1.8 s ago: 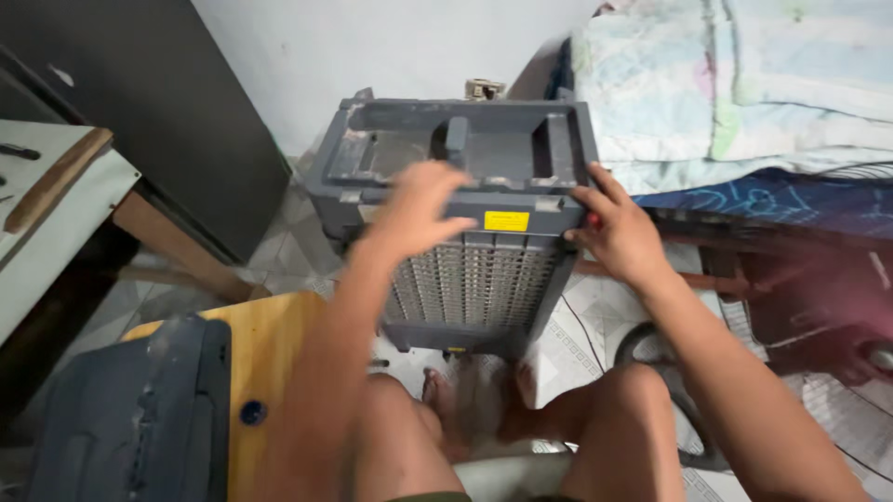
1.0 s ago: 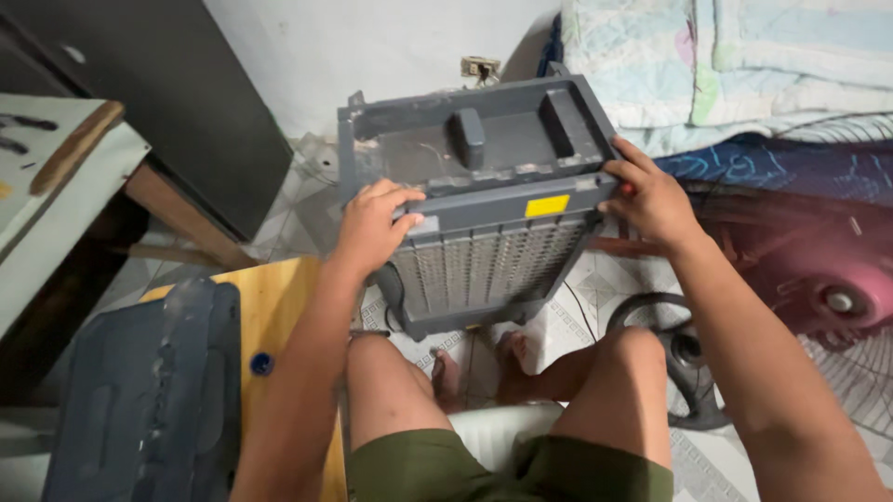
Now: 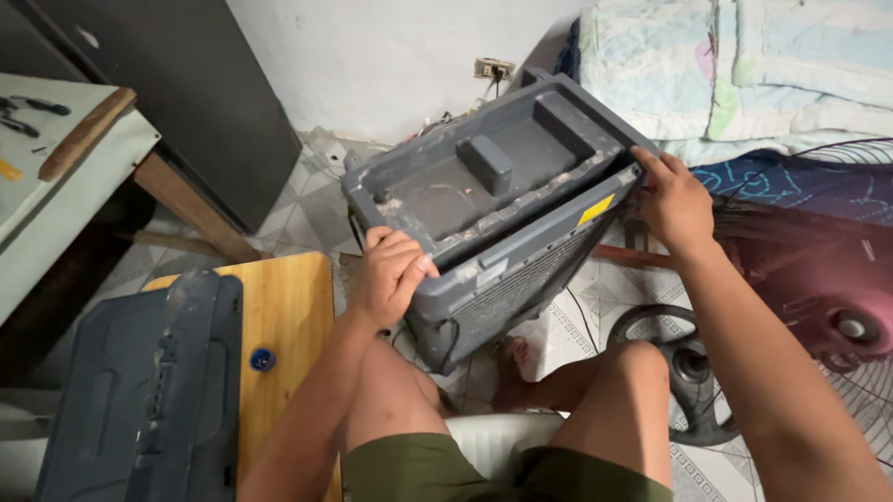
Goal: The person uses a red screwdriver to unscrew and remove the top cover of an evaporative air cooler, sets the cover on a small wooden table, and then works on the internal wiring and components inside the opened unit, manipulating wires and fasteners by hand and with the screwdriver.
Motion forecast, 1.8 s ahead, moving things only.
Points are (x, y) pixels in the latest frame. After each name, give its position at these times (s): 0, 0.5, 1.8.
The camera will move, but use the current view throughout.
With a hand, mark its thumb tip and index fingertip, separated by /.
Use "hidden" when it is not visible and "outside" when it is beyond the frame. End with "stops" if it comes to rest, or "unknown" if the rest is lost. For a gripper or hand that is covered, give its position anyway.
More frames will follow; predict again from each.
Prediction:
gray evaporative air cooler: (495, 220) (496, 218) (460, 213)
red-handled screwdriver: (646, 195) (580, 237) (554, 210)
left hand: (424, 256)/(428, 274) (383, 194)/(399, 178) (466, 250)/(446, 249)
right hand: (637, 199)/(637, 150) (567, 244)/(586, 182) (548, 219)/(534, 180)

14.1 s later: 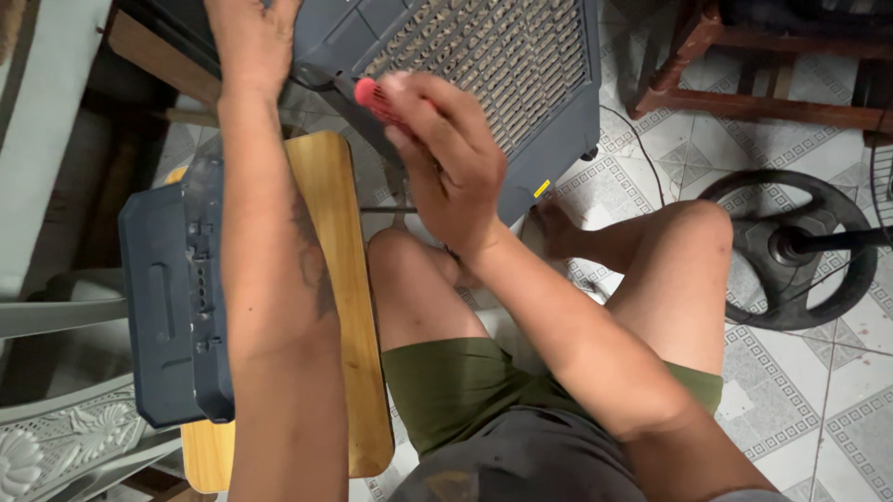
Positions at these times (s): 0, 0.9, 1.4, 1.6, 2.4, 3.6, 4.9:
red-handled screwdriver: (370, 95) (373, 95) (376, 100) (382, 98) (375, 108) stops
right hand: (396, 127)/(398, 84) (405, 131)/(402, 90) (417, 137)/(415, 86) (406, 134)/(410, 96) (394, 137)/(394, 99) (384, 143)/(379, 107) (379, 144)/(386, 92)

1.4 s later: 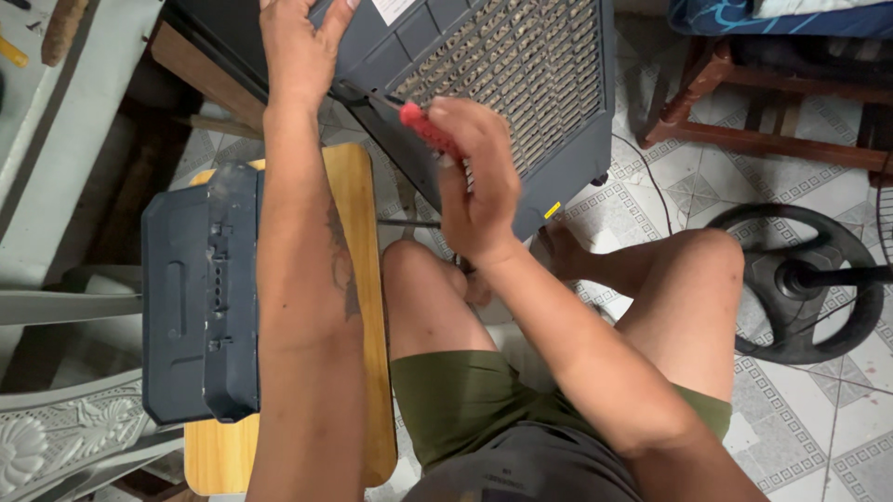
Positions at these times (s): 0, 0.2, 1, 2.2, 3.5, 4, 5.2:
left hand: outside outside (346, 5)/outside (351, 3)/(324, 8) (349, 7)/(324, 13) (348, 8)/(320, 15) (352, 11)/(327, 17)
right hand: (448, 153)/(453, 106) (438, 150)/(446, 115) (427, 152)/(432, 117) (418, 158)/(418, 124) (414, 158)/(428, 110) (430, 160)/(428, 125) (439, 156)/(460, 104)

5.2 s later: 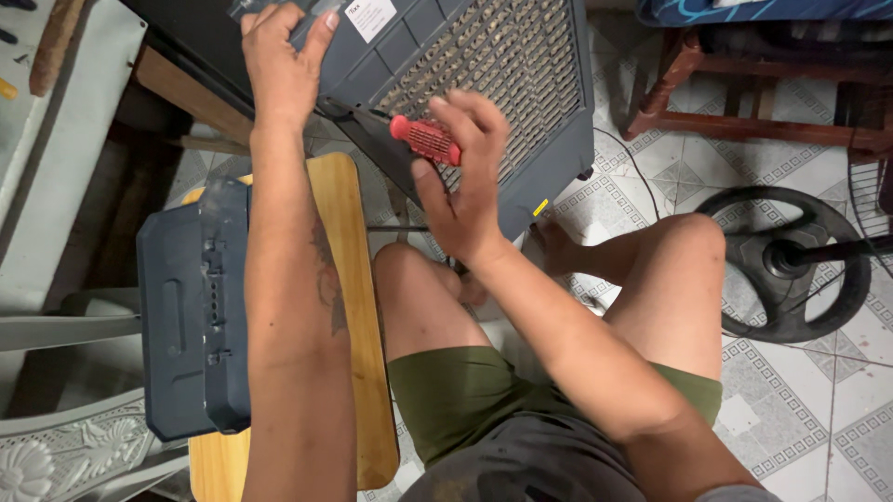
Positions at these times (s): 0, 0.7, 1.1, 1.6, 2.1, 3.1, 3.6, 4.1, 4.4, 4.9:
red-handled screwdriver: (403, 130) (402, 129) (397, 133) (393, 143) (401, 141) (414, 147) (424, 151) (410, 156) (405, 146) (411, 154)
right hand: (421, 158)/(436, 106) (423, 152)/(433, 119) (418, 153)/(416, 117) (409, 166)/(410, 126) (415, 163)/(428, 133) (420, 170)/(430, 142) (433, 172)/(446, 150) (414, 178)/(430, 153) (414, 170)/(435, 135) (412, 181)/(429, 143)

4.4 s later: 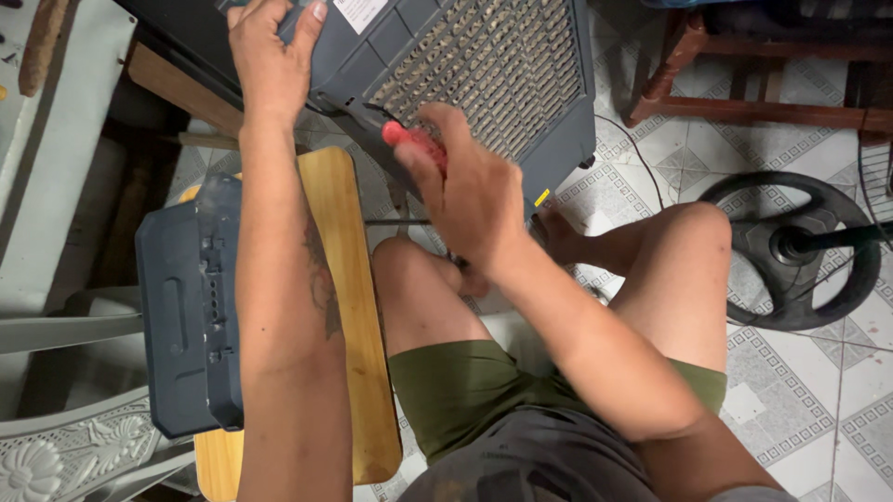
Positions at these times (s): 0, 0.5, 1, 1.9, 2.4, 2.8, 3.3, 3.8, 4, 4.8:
red-handled screwdriver: (396, 135) (403, 143) (411, 138) (413, 132) (421, 134) (423, 136) (422, 134) (427, 135) (432, 136) (406, 5)
left hand: (320, 14)/(297, 16) (315, 14)/(292, 19) (317, 12)/(295, 19) (321, 16)/(297, 25) (324, 14)/(300, 21) (325, 14)/(305, 15) (330, 13)/(312, 7) (333, 10)/(313, 6) (330, 13)/(309, 8) (313, 8)/(325, 13)
right hand: (407, 159)/(427, 123) (405, 172)/(421, 131) (415, 169)/(428, 132) (425, 162)/(438, 130) (433, 163)/(447, 132) (435, 165)/(452, 136) (434, 162)/(451, 132) (441, 161)/(457, 133) (444, 163)/(462, 134) (416, 34)/outside

